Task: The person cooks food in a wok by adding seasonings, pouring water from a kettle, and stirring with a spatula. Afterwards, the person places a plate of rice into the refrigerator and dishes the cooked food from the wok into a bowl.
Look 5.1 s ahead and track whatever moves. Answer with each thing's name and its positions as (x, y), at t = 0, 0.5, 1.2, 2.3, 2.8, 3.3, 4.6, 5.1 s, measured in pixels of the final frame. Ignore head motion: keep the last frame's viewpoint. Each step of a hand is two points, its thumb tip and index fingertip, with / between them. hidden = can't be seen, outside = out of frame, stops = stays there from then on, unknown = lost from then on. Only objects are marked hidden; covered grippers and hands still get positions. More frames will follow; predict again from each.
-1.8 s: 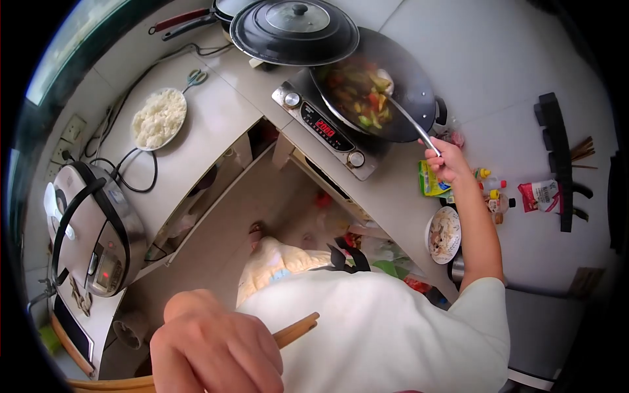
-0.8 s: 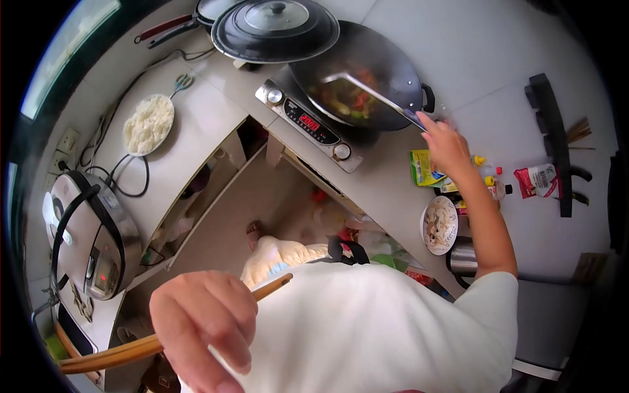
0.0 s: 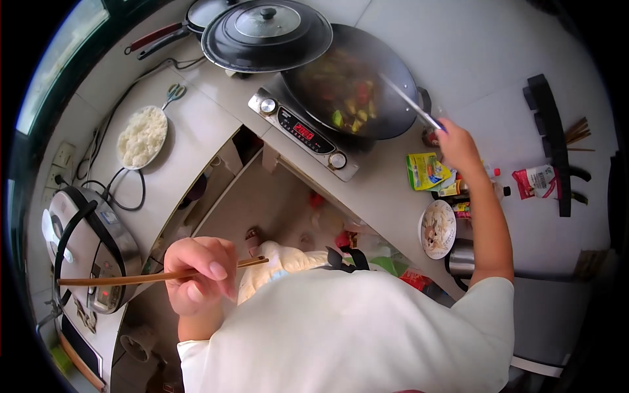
metal spatula with blue handle: (405, 98) (382, 113) (398, 134) (394, 106) (413, 86) (373, 98) (385, 120) (392, 103)
pair of wooden chopsticks: (167, 276) (152, 261) (177, 222) (171, 248) (172, 231) (167, 251) (178, 211) (170, 222)
stir-fried vegetables and meat: (344, 96) (336, 94) (337, 92) (337, 93) (342, 94) (343, 97) (325, 91) (331, 91)
left hand: (196, 294)/(218, 274) (170, 263)/(187, 252) (198, 224)/(212, 220) (192, 239)/(204, 237) (195, 223)/(204, 221) (185, 238)/(193, 235) (200, 202)/(208, 201) (193, 212)/(199, 212)
right hand: (440, 129)/(439, 122) (411, 132)/(406, 140) (443, 177)/(444, 159) (439, 150)/(431, 142) (438, 116)/(441, 111) (431, 133)/(426, 115) (427, 144)/(418, 149) (425, 128)/(417, 130)

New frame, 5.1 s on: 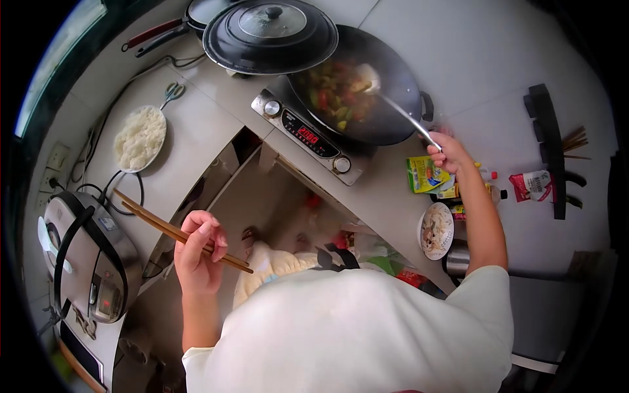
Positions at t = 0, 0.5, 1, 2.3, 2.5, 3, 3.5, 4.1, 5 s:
metal spatula with blue handle: (398, 109) (394, 123) (397, 121) (398, 127) (435, 148) (398, 138) (401, 143) stops
pair of wooden chopsticks: (181, 236) (199, 212) (208, 218) (201, 232) (216, 219) (232, 220) (325, 222) (388, 213) (442, 204)
stir-fried vegetables and meat: (338, 95) (338, 99) (344, 94) (347, 94) (355, 98) (343, 84) stops
left hand: (205, 225)/(211, 224) (226, 204)/(235, 203) (238, 211)/(245, 211) (231, 225)/(238, 226) (246, 213)/(253, 215) (221, 191)/(248, 182) (315, 178)/(358, 167) (207, 218)/(216, 215) (257, 240)/(264, 239)
right hand: (430, 135)/(422, 136) (444, 176)/(436, 162) (425, 158)/(428, 145) (459, 174)/(454, 155) (485, 207)/(485, 187) (431, 188)/(442, 166) (345, 250)/(331, 240) (335, 92)/(331, 90) (482, 238)/(472, 231)

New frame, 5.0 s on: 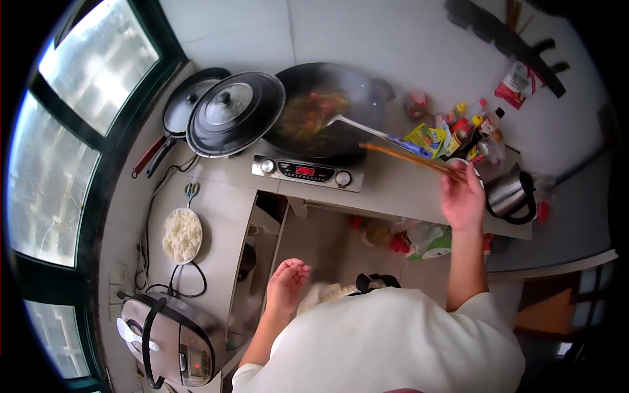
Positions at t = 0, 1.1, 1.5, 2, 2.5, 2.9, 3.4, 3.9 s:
metal spatula with blue handle: (378, 134) (378, 134) (378, 134) (378, 134) (357, 126) (373, 101) (341, 124) (351, 137)
pair of wooden chopsticks: (418, 160) (495, 200) (487, 196) hidden hidden hidden hidden hidden
stir-fried vegetables and meat: (313, 116) (313, 116) (313, 116) (313, 116) (310, 115) (316, 118) (312, 128) (313, 131)
left hand: (294, 266)/(298, 263) (444, 281)/(447, 279) (430, 295)/(432, 292) (417, 290)/(420, 287) (304, 279)/(306, 275) (263, 257)/(266, 254) (267, 249)/(270, 245) (268, 240)/(271, 237)
right hand: (473, 165)/(458, 165) (493, 215)/(492, 207) (478, 219)/(481, 202) (481, 194)/(484, 176) (397, 144)/(398, 136) (395, 111)/(395, 121) (373, 137)/(378, 141) (386, 157)/(387, 150)

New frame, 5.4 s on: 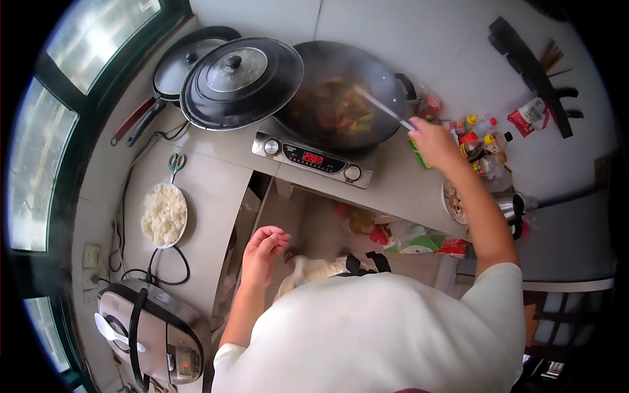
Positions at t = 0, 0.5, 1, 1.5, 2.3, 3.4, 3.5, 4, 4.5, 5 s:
metal spatula with blue handle: (383, 108) (386, 123) (403, 112) (423, 128) (484, 186) (449, 207) stops
black wok lid with glass center: (241, 82) (241, 82) (243, 80) (246, 76) (344, 97) (340, 104) stops
left hand: (275, 235)/(279, 232) (232, 171)/(238, 167) (238, 58)/(229, 47) (244, 57)/(238, 54) (349, 84)/(345, 76) (356, 265)/(365, 243) (352, 290)/(359, 269) (415, 353)/(405, 349) (399, 376)/(384, 377) outside
right hand: (413, 132)/(414, 122) (418, 158)/(415, 154) (436, 157)/(429, 150) (456, 173)/(441, 165) (494, 242)/(487, 229) (407, 249)/(401, 252) (394, 260)/(392, 262) (423, 273)/(423, 276) (418, 279)/(418, 280) (381, 314)/(377, 312)

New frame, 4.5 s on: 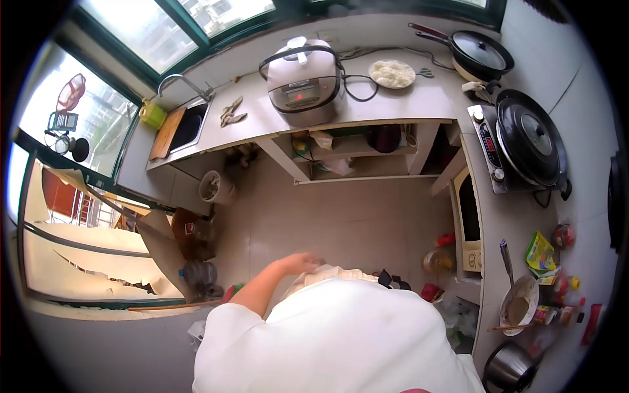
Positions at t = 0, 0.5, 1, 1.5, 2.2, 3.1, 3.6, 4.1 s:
pink rice cooker: (303, 84) (303, 84) (303, 84) (312, 85) (289, 66) (290, 75) (270, 79) (267, 79)
white plastic rice paddle: (298, 49) (298, 49) (298, 49) (298, 49) (321, 58) (364, 73) (333, 76) (357, 84)
left hand: (317, 268)/(313, 258) (276, 263)/(275, 261) (245, 138)/(243, 127) (262, 65)/(256, 59) (263, 94)/(262, 94) (253, 95)/(265, 98) (227, 94)/(245, 96) (225, 124)/(231, 126)
right hand: (419, 300)/(416, 302) (383, 258)/(384, 255) (355, 104)/(359, 97) (326, 48)/(328, 41) (299, 55)/(303, 46) (337, 71)/(332, 77) (310, 73)/(305, 78) (345, 96)/(344, 99)

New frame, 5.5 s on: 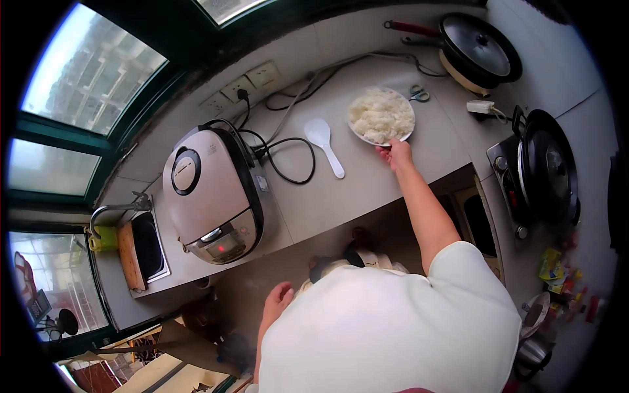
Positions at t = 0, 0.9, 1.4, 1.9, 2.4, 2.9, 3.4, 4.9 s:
plate of white rice: (380, 116) (359, 376) (351, 376) (339, 389) (334, 387) outside outside hidden
left hand: (291, 291)/(290, 285) (331, 359)/(347, 349) (324, 354)/(351, 346) (335, 351)/(362, 357) (350, 347)/(365, 359) (334, 364)/(352, 376) outside unknown
right hand: (390, 140)/(383, 140) (359, 374)/(360, 365) outside/(321, 392) (301, 384)/(304, 380) (284, 388)/(288, 387) outside outside outside

